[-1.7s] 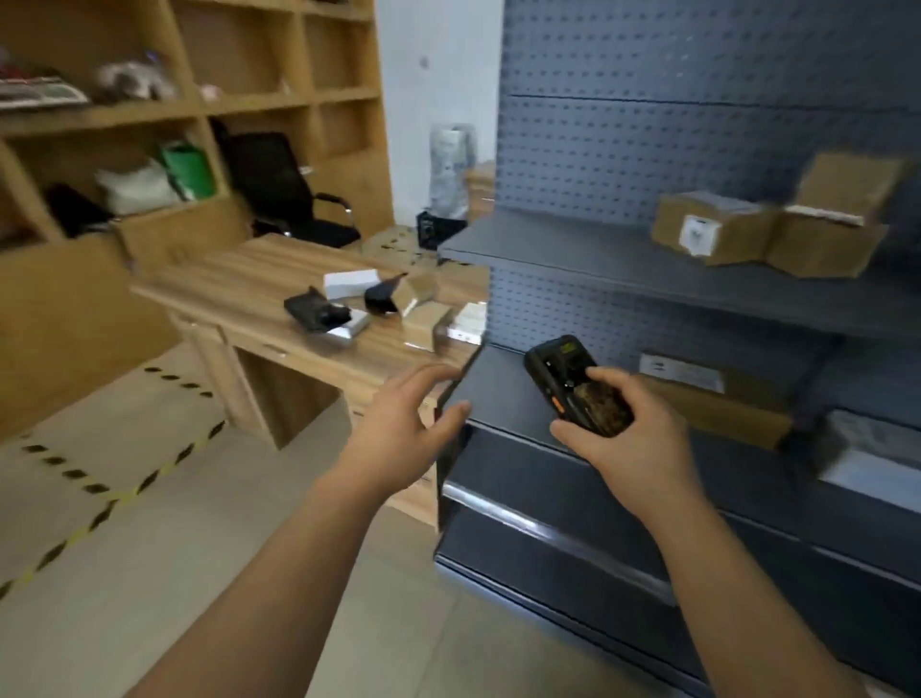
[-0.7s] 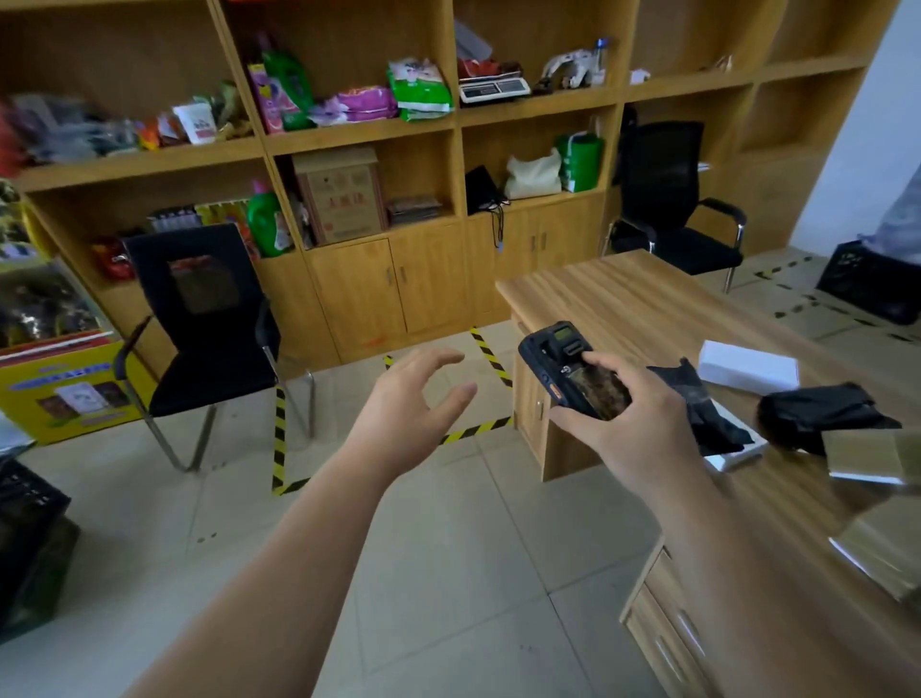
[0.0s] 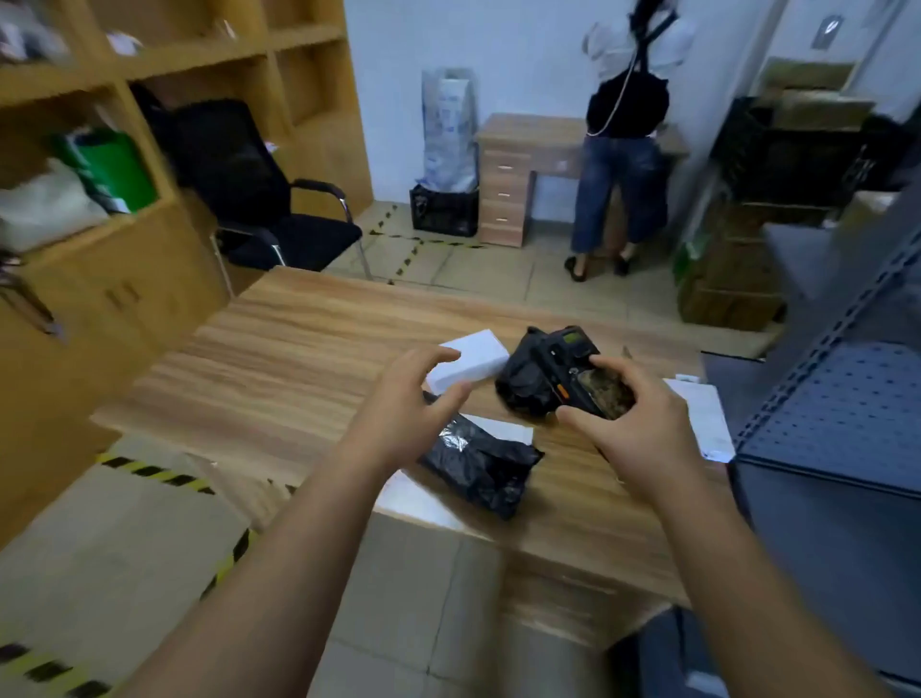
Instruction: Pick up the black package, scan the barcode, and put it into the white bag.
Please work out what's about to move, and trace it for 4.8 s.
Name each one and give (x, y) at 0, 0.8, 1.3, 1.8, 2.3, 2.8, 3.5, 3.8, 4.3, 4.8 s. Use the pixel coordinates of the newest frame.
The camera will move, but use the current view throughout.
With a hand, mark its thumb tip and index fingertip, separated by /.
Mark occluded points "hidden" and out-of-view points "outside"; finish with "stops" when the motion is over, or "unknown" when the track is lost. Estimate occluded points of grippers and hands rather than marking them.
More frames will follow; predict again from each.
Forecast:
black handheld barcode scanner: (584, 377) (610, 340) (586, 336) (568, 328) (578, 283) (565, 247) (511, 196) (502, 208) (679, 333) hidden
white box with shipping label: (466, 361) (466, 361) (474, 354) (472, 337) (499, 261) (483, 178) (429, 151) (445, 191) (611, 257) outside
left hand: (466, 383)/(460, 357) (510, 344)/(503, 332) (466, 376)/(458, 346) (469, 353)/(459, 330) (493, 288)/(477, 272) (484, 221)/(460, 199) (430, 162)/(418, 165) (431, 202)/(422, 194) (579, 265)/(602, 264) outside
right hand: (558, 411)/(584, 359) (593, 357)/(613, 330) (568, 352)/(590, 330) (553, 346)/(573, 322) (563, 304)/(584, 275) (554, 272)/(564, 237) (491, 223)/(515, 185) (480, 231)/(510, 198) (629, 345)/(699, 324) unknown

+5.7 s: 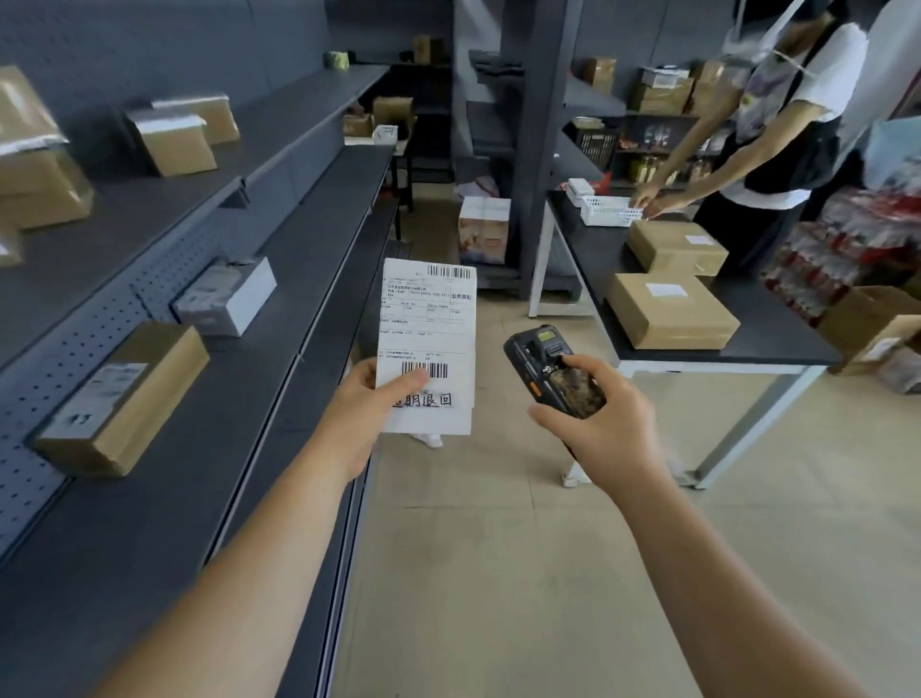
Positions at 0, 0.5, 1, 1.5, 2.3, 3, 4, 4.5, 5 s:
black handheld barcode scanner: (554, 373) (502, 278) (496, 232) (471, 253) (453, 297) (454, 303) (418, 189) (356, 176) (325, 437)
white box with shipping label: (427, 347) (414, 271) (438, 222) (427, 251) (415, 312) (413, 328) (433, 222) hidden hidden
left hand: (424, 374)/(412, 358) (414, 297)/(408, 291) (436, 244)/(425, 244) (430, 260)/(420, 268) (417, 319)/(409, 322) (406, 333)/(402, 339) (393, 206)/(384, 203) (344, 207)/(321, 204) (403, 594)/(339, 652)
right hand: (532, 407)/(558, 356) (490, 299)/(504, 269) (489, 245)/(497, 226) (464, 261)/(473, 252) (448, 302)/(456, 296) (448, 307)/(456, 301) (420, 201)/(415, 185) (370, 198)/(347, 171) (380, 471)/(307, 434)

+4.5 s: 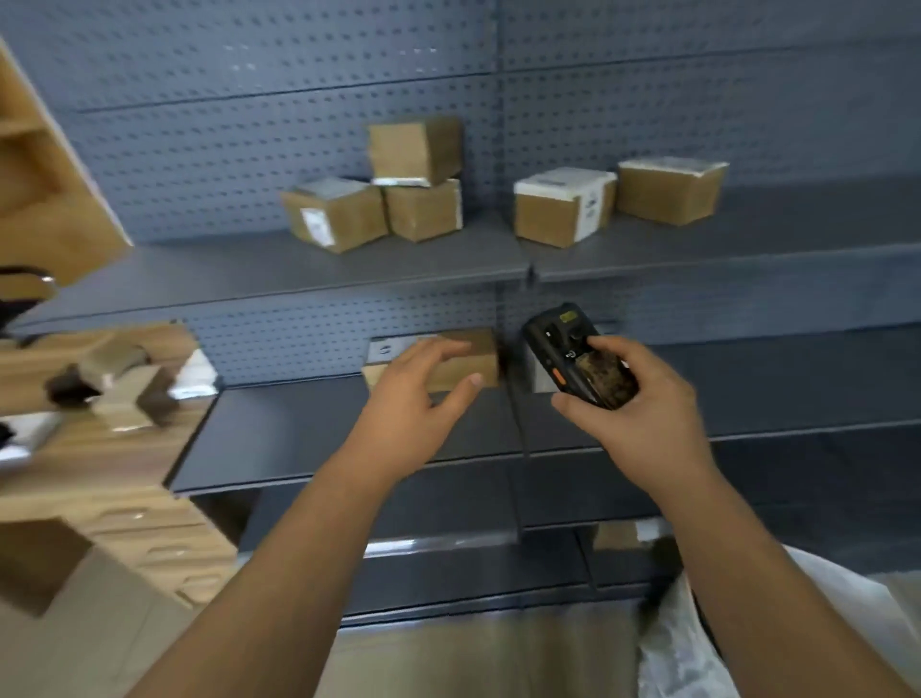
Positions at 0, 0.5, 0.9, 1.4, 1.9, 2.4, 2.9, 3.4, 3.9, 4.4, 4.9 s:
black handheld barcode scanner: (580, 357) outside outside outside outside outside (10, 383) (25, 382) (19, 376) outside outside
left hand: (477, 378)/(473, 353) outside outside outside outside outside outside outside outside outside outside
right hand: (554, 401)/(583, 342) outside outside outside outside outside outside/(23, 376) (1, 397)/(39, 376) outside/(33, 370) outside outside

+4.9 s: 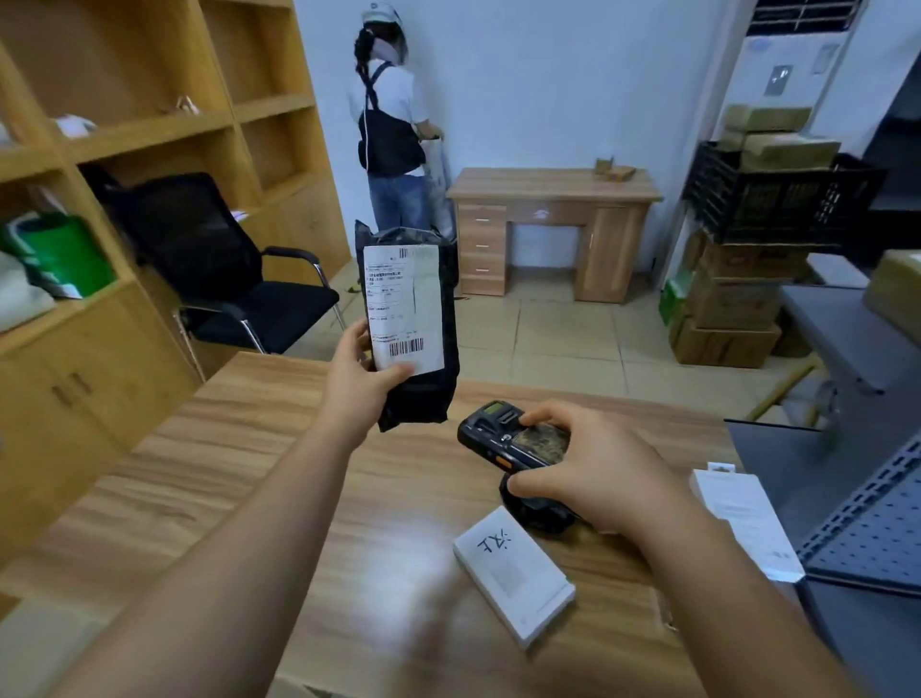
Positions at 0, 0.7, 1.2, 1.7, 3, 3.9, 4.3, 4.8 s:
black handheld barcode scanner: (515, 439) (421, 383) outside hidden hidden hidden hidden hidden
flat black plastic package: (407, 324) (349, 320) (662, 549) hidden hidden hidden hidden hidden
left hand: (410, 368)/(382, 320) (344, 320)/(342, 314) (671, 568)/(682, 526) unknown
right hand: (515, 485)/(516, 419) (395, 423)/(427, 367) outside unknown

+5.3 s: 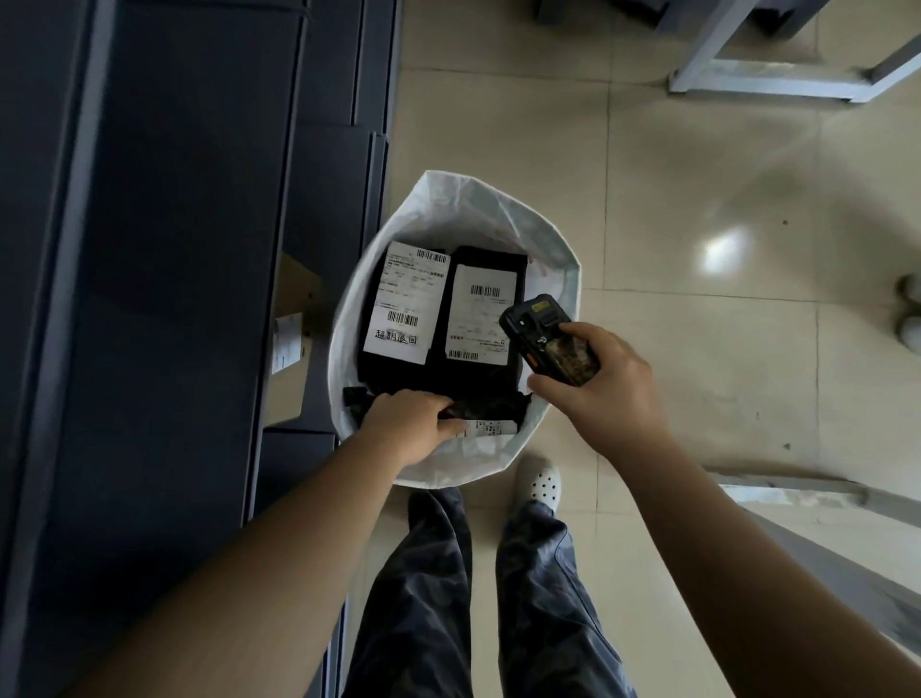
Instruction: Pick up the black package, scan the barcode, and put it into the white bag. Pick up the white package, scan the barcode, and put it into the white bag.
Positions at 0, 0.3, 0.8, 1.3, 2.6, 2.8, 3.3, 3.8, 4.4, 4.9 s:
black handheld barcode scanner: (548, 341) (541, 344) (540, 337) (538, 315) hidden hidden hidden hidden hidden hidden
flat black plastic package: (453, 413) (460, 413) (453, 414) (446, 395) hidden hidden hidden hidden hidden hidden
left hand: (467, 419)/(451, 406) (477, 413)/(460, 402) (463, 425)/(463, 415) (443, 370)/(440, 347) unknown
right hand: (534, 376)/(562, 322) (527, 381)/(552, 326) (523, 375)/(550, 319) (519, 363)/(549, 293) unknown

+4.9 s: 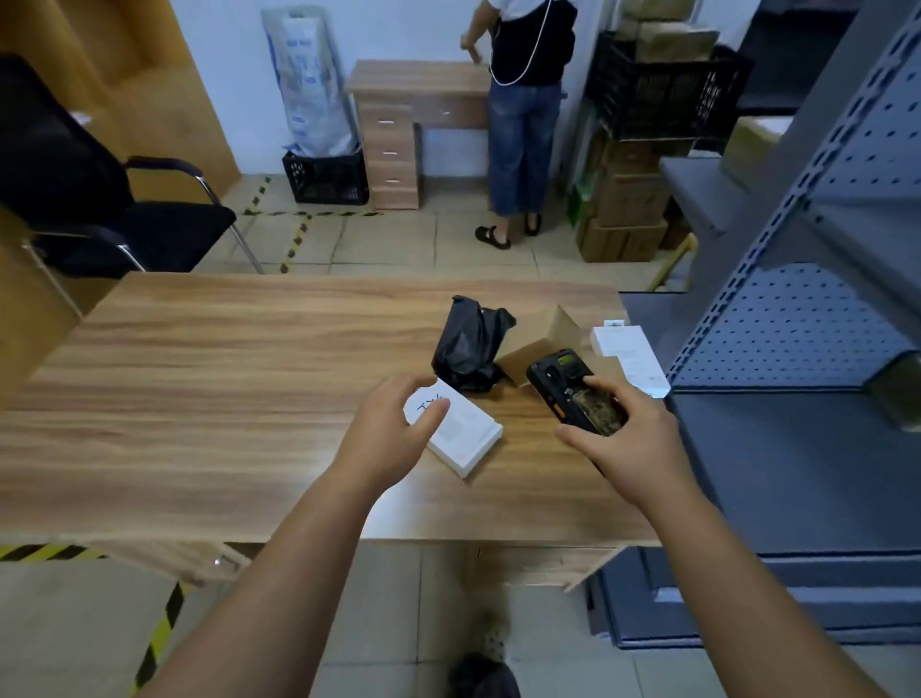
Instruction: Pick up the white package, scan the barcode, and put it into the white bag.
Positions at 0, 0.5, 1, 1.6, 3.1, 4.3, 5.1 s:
black handheld barcode scanner: (576, 394) (564, 316) (548, 301) (535, 297) (438, 233) (650, 346) hidden
bulky black plastic package: (471, 344) (471, 344) (455, 320) (440, 306) (328, 129) (518, 228) hidden
left hand: (442, 398)/(438, 375) (479, 339)/(471, 324) (449, 340)/(441, 325) (437, 309)/(426, 290) (315, 154)/(304, 137) (507, 246)/(515, 233) unknown
right hand: (554, 430)/(579, 378) (551, 337)/(570, 304) (532, 320)/(553, 293) (521, 315)/(541, 289) (433, 262)/(436, 223) (594, 366)/(669, 333) unknown

